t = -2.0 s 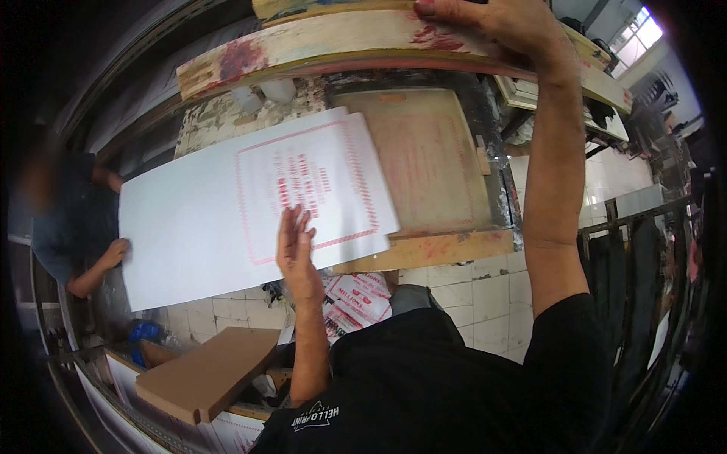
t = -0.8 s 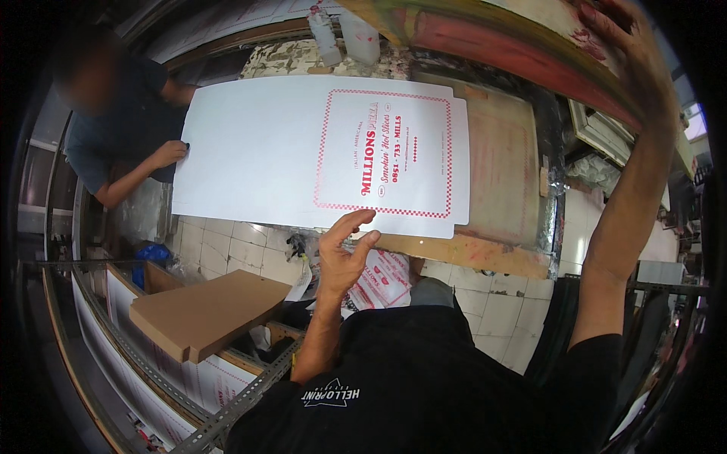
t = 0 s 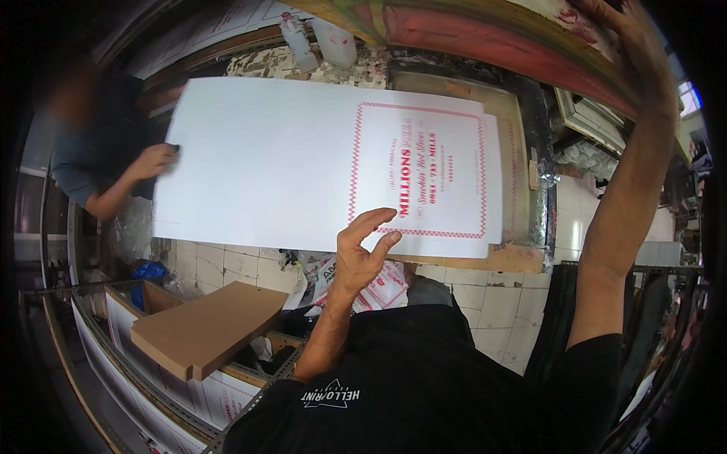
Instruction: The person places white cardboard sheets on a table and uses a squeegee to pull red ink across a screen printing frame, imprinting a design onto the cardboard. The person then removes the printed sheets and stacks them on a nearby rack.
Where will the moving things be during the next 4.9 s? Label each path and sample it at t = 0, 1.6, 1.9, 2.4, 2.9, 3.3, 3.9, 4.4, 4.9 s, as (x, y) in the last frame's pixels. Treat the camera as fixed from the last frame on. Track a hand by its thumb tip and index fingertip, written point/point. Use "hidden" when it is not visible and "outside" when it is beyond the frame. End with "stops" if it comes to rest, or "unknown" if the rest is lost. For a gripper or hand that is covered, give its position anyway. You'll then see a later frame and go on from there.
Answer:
wooden screen printing frame: (488, 40) (499, 14) (509, 20) (532, 30) (514, 45) (465, 158) (454, 158) (444, 164) (444, 161)
wooden squeegee: hidden hidden hidden hidden hidden (477, 224) (457, 185) (456, 84) (456, 82)
white cardboard sheet: hidden (383, 159) (385, 162) (389, 165) (303, 158) stops
left hand: (399, 235)/(395, 212) (413, 162)/(392, 131) unknown
right hand: outside outside outside outside (550, 32)/(554, 22) (471, 229)/(468, 205) (452, 191)/(446, 163) (453, 88)/(446, 64) (449, 84)/(439, 69)

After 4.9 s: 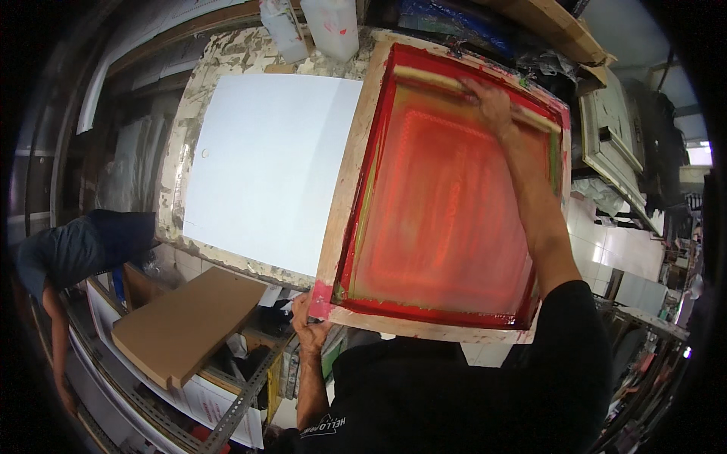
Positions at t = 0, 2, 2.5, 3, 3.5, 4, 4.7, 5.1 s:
wooden screen printing frame: (445, 193) hidden hidden outside hidden (250, 453) (562, 65) (594, 112)
white cardboard sheet: (189, 321) (177, 329) (177, 323) (177, 324) (181, 317) (182, 306) (171, 435) (263, 382)
left hand: (339, 312)/(316, 290) (164, 359)/(154, 367) (166, 346)/(156, 352) (167, 349)/(159, 356) (157, 334)/(151, 339) (152, 322)/(153, 322) outside outside

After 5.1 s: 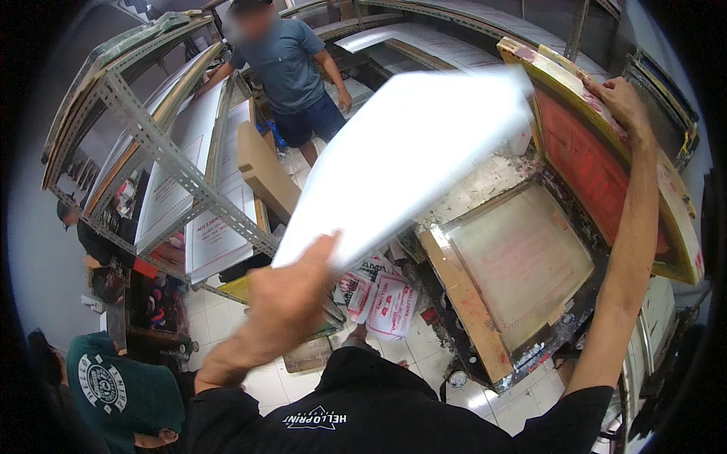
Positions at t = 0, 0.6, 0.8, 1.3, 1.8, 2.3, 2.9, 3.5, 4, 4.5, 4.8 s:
wooden screen printing frame: (591, 165) (585, 165) (581, 158) (590, 176) (592, 192) (592, 177) (576, 141) (579, 124) (572, 106) (622, 151) (615, 142)
wooden squeegee: (585, 75) (588, 87) (587, 90) (625, 129) hidden hidden hidden hidden hidden hidden hidden
white cardboard sheet: (398, 159) (423, 234) (421, 232) (421, 227) (408, 224) (409, 221) (448, 226) (476, 219) (482, 211) (484, 235) (481, 229)
left hand: (316, 276)/(330, 235) (464, 351)/(472, 323) (412, 245)/(381, 226) (351, 146)/(337, 138) (372, 142)/(369, 138) (337, 158)/(333, 160) (383, 224)/(384, 219) (415, 211)/(415, 218) (456, 211)/(441, 210) (555, 237)/(549, 221) (560, 272)/(566, 256)
right hand: (585, 80)/(608, 88) (584, 91)/(606, 100) (594, 96)/(612, 106) (642, 147)/(648, 146) (663, 188)/(671, 186) (653, 171)/(665, 166) (605, 117)/(618, 124) (594, 96)/(609, 117) (581, 72)/(606, 96) (599, 103)/(619, 111) (603, 104)/(621, 107)

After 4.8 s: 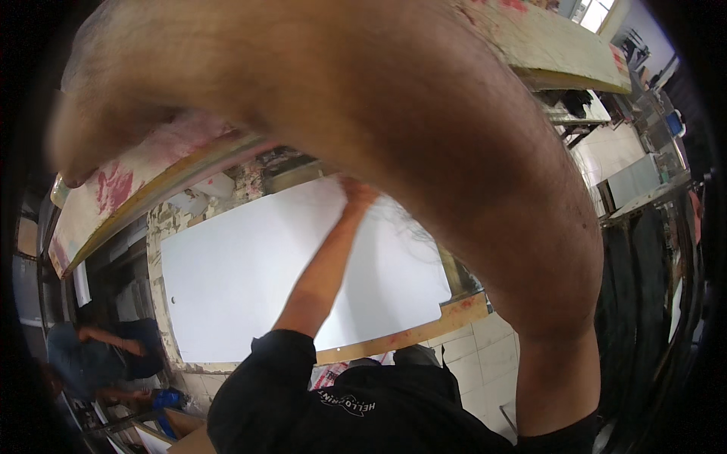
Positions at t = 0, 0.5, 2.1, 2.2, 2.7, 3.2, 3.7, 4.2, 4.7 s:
wooden screen printing frame: (261, 125) (197, 157) hidden hidden (260, 255) (261, 278) (231, 263) (215, 274) (243, 297)
wooden squeegee: hidden hidden hidden hidden hidden hidden hidden (201, 234) (221, 258)
white cardboard sheet: (307, 272) (295, 271) (297, 265) (290, 272) (287, 282) (291, 281) (291, 275) (287, 274) (288, 280)
left hand: (387, 184)/(371, 168) (442, 235)/(437, 204) (224, 347)/(223, 357) (244, 347)/(249, 353) (312, 344)/(287, 328) (349, 337)/(364, 323) (274, 340)/(266, 352) (267, 341)/(267, 346) (297, 322)/(268, 316)
right hand: (159, 139)/(197, 53) (177, 105)/(209, 24) unknown

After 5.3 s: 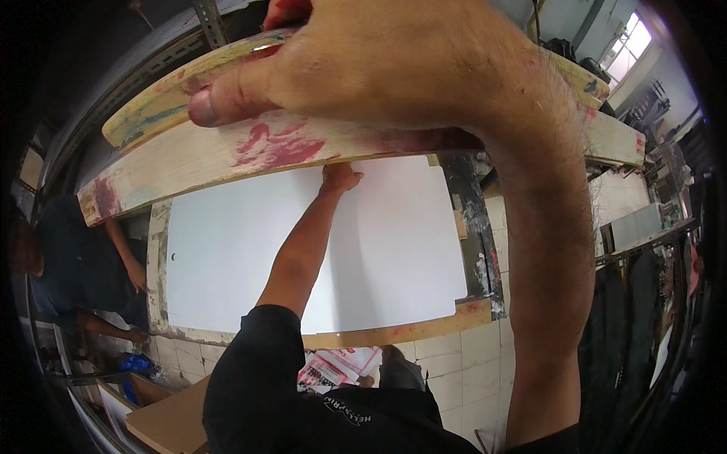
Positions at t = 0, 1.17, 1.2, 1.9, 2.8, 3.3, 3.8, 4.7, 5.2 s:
wooden screen printing frame: (352, 142) (265, 143) (249, 150) (306, 172) (317, 275) (364, 238) (361, 236) (365, 237) (365, 231)
wooden squeegee: (256, 62) (255, 64) (236, 73) (310, 103) (351, 274) (369, 233) (356, 127) (388, 310) (383, 268)
white cardboard sheet: (318, 247) (311, 246) (310, 246) (311, 242) (294, 280) (227, 260) stops
left hand: (361, 173)/(352, 152) (248, 310)/(245, 330) (246, 311)/(246, 329) (250, 313)/(246, 323) (258, 321)/(256, 320) (307, 360)/(279, 343) (307, 369)/(278, 353) (311, 347)/(283, 332) (317, 353)/(287, 339)
right hand: (180, 55)/(341, 69) (185, 114)/(304, 89) (153, 133)/(279, 93) (263, 147)/(332, 107) (342, 304)/(350, 245) (368, 240)/(364, 227) (341, 136)/(337, 126) (375, 311)/(363, 291) (383, 274)/(366, 250)

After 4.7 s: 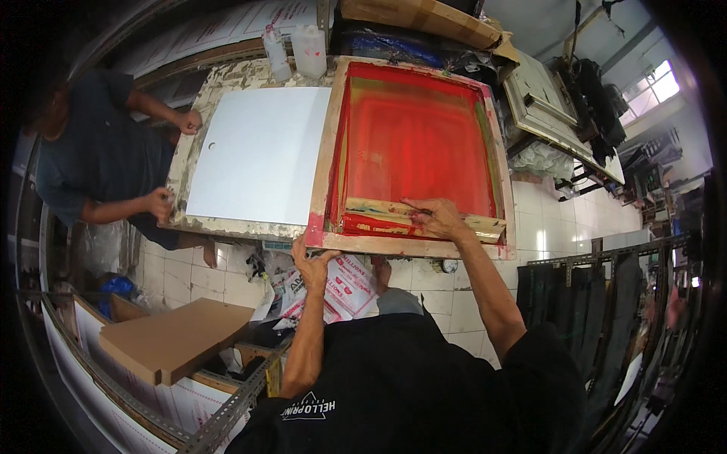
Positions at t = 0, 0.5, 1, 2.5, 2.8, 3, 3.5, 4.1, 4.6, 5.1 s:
wooden screen printing frame: (415, 153) (409, 154) (403, 173) (439, 118) (462, 56) (456, 48) (441, 32) (466, 39) (443, 105) (413, 156)
wooden squeegee: (426, 218) (421, 188) (418, 106) (464, 139) hidden hidden hidden hidden (477, 97) (421, 226)
white cardboard sheet: hidden hidden hidden hidden hidden (456, 162) (337, 164) (358, 164) (354, 179) (354, 179)
left hand: (339, 251)/(313, 233) (340, 263)/(313, 244) (332, 271)/(311, 256) (314, 183)/(250, 159) (358, 233)/(336, 202) (394, 269)/(390, 240) (269, 224)/(263, 232) (259, 211)/(268, 212) (292, 194)/(262, 169) (332, 259)/(309, 240)
right hand: (414, 217)/(406, 197) (419, 194)/(409, 168) (418, 113)/(410, 90) (464, 167)/(469, 119) (484, 16)/(482, 14) unknown

